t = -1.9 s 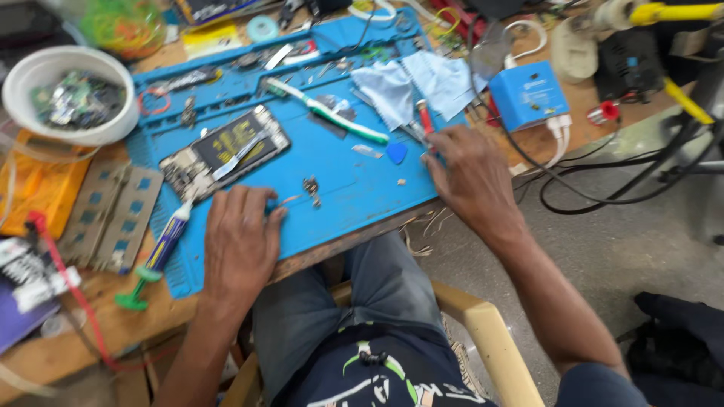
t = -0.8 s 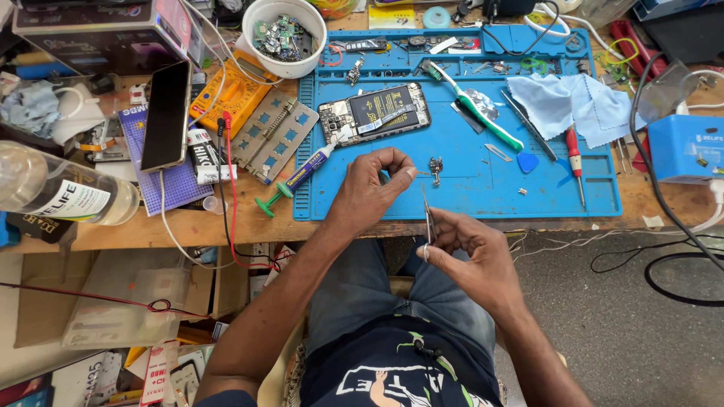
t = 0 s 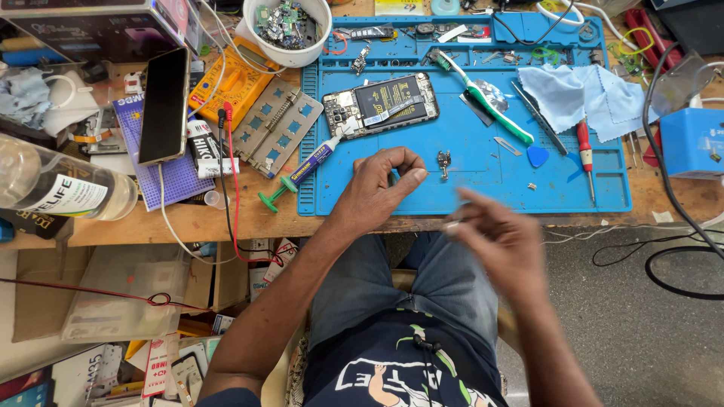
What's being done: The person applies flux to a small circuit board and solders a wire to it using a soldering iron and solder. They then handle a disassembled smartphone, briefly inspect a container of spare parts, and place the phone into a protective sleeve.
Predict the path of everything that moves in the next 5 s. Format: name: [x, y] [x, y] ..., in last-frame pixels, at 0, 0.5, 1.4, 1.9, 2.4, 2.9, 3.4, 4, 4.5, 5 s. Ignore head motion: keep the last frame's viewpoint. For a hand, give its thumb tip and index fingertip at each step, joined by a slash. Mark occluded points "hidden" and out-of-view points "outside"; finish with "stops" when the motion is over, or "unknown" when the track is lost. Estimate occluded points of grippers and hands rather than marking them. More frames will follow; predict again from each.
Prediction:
small metal scissors: [456, 217] [550, 171] [548, 178] [548, 178] [548, 178] [548, 178] [548, 178] hidden hidden hidden
round blue spool of copper solder wick: [394, 176] [385, 185] [392, 217] [390, 174] [375, 164] [375, 164] [375, 164] hidden hidden hidden
flux paste syringe with green plunger: [304, 168] [304, 168] [304, 168] [304, 168] [304, 168] [309, 148] [566, 101] [516, 160] [502, 156] [501, 156]
left hand: [424, 172]/[419, 174] [403, 202]/[404, 163] [416, 222]/[403, 217] [416, 195]/[403, 167] [365, 175]/[360, 139] [309, 161]/[305, 143] [433, 159]/[427, 82] [432, 195]/[439, 150] [431, 196]/[436, 169] [432, 196]/[437, 169]
right hand: [453, 229]/[461, 192] [534, 184]/[545, 156] [460, 215]/[457, 215] [606, 192]/[617, 177] [524, 132]/[530, 110] [476, 168]/[476, 144] [525, 123]/[653, 50] [482, 172]/[594, 150] [469, 171]/[559, 134] [469, 169]/[556, 134]

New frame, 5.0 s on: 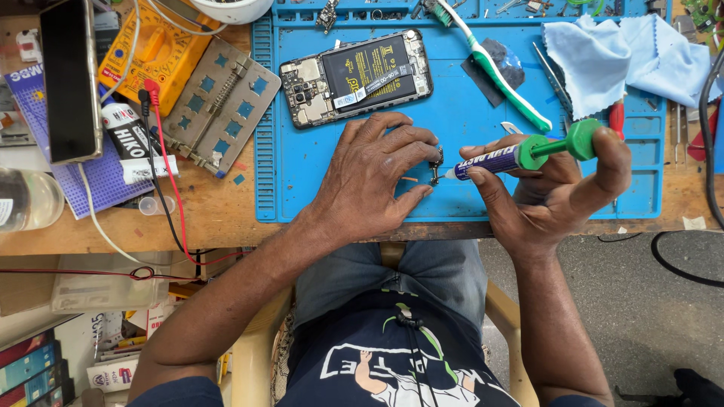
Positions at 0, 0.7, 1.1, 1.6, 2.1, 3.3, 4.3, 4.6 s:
round blue spool of copper solder wick: hidden hidden hidden hidden hidden hidden [364, 175] [346, 189]
flux paste syringe with green plunger: [511, 157] [514, 152] [513, 151] [509, 150] [509, 155] [510, 162] [554, 75] [553, 81]
left hand: [427, 192]/[434, 160] [428, 190]/[438, 155] [428, 190]/[438, 150] [429, 189]/[439, 150] [429, 191]/[439, 154] [425, 192]/[433, 153] [367, 186]/[383, 156] [363, 192]/[373, 157]
right hand: [471, 164]/[588, 140] [470, 157]/[588, 134] [469, 155]/[590, 133] [465, 157]/[580, 133] [468, 160]/[582, 140] [470, 167]/[585, 148] [541, 83]/[607, 3] outside

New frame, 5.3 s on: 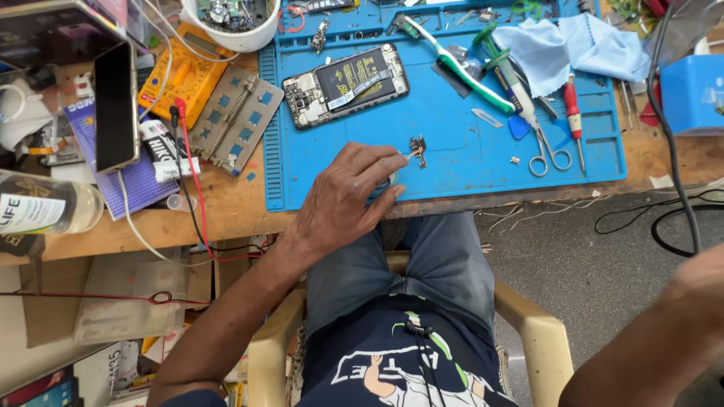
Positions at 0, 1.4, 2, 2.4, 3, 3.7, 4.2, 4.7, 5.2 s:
round blue spool of copper solder wick: [381, 185] [389, 191] [388, 191] [389, 191] [394, 190] [395, 191] stops
yellow-handled soldering iron: hidden [533, 185] [614, 150] [518, 189] [511, 188] [500, 186] stops
left hand: [398, 189]/[402, 161] [406, 199]/[408, 170] [405, 198]/[406, 168] [408, 199]/[409, 168] [409, 202]/[409, 172] unknown

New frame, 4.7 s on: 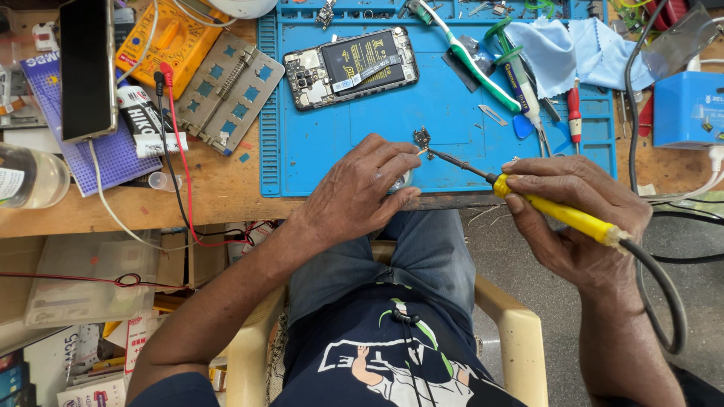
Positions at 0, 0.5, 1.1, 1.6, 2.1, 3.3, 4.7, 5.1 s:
right hand: [507, 191]/[514, 177] [507, 193]/[517, 179] [520, 195]/[529, 183] [522, 193]/[532, 182] [519, 191]/[527, 180] [511, 190]/[520, 177] stops

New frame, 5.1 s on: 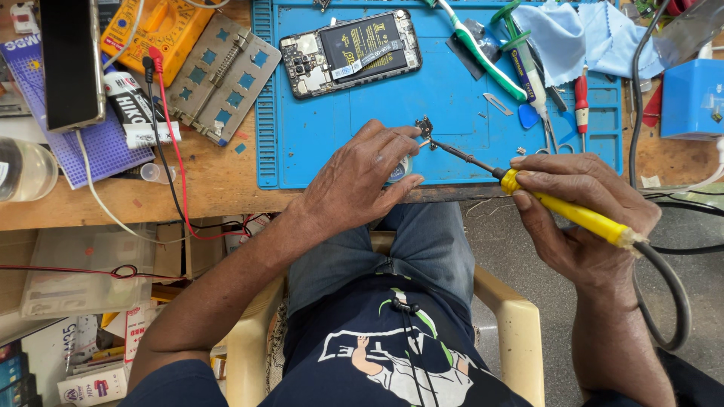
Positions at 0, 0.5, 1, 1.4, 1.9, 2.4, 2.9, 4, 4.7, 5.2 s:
round blue spool of copper solder wick: [396, 171] [397, 169] [397, 170] [398, 169] [396, 169] hidden hidden [391, 153] stops
yellow-handled soldering iron: [515, 182] [512, 173] [511, 174] [512, 169] [536, 155] [574, 173] [606, 185] [573, 190] [529, 184] [520, 180]
left hand: [416, 182]/[413, 152] [416, 180]/[413, 151] [415, 181]/[411, 153] [417, 181]/[413, 154] [415, 183]/[411, 153] [393, 148]/[401, 118] [409, 121]/[415, 120] [404, 166]/[418, 141] stops
right hand: [516, 183]/[526, 174] [513, 178]/[524, 164] [511, 179]/[523, 166] [513, 173]/[524, 157] [544, 161]/[553, 147] [584, 172]/[599, 163] [621, 192]/[636, 191] [583, 196]/[598, 190] [531, 189]/[542, 176] [521, 186]/[531, 172]

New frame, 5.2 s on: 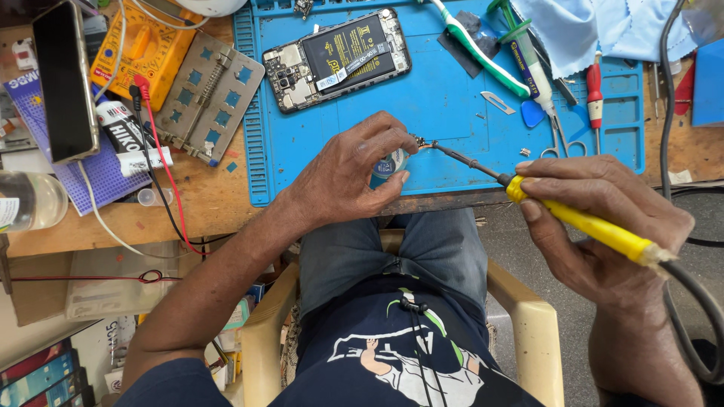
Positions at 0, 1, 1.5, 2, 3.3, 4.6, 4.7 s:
round blue spool of copper solder wick: [388, 164] [376, 151] [387, 160] [387, 161] [389, 160] [381, 118] [383, 118]
yellow-handled soldering iron: [520, 189] [576, 176] [533, 188] [524, 185] [531, 157] [523, 180] [522, 179]
left hand: [403, 177]/[414, 151] [395, 163]/[404, 141] [403, 172]/[413, 148] [403, 172]/[414, 148] [403, 172]/[415, 148] [409, 157]/[410, 131] [408, 155]/[409, 131]
right hand: [523, 195]/[532, 181] [582, 174]/[595, 159] [539, 187]/[552, 177] [527, 187]/[538, 175] [539, 159]/[546, 140] [530, 180]/[535, 171] [528, 181]/[535, 172]

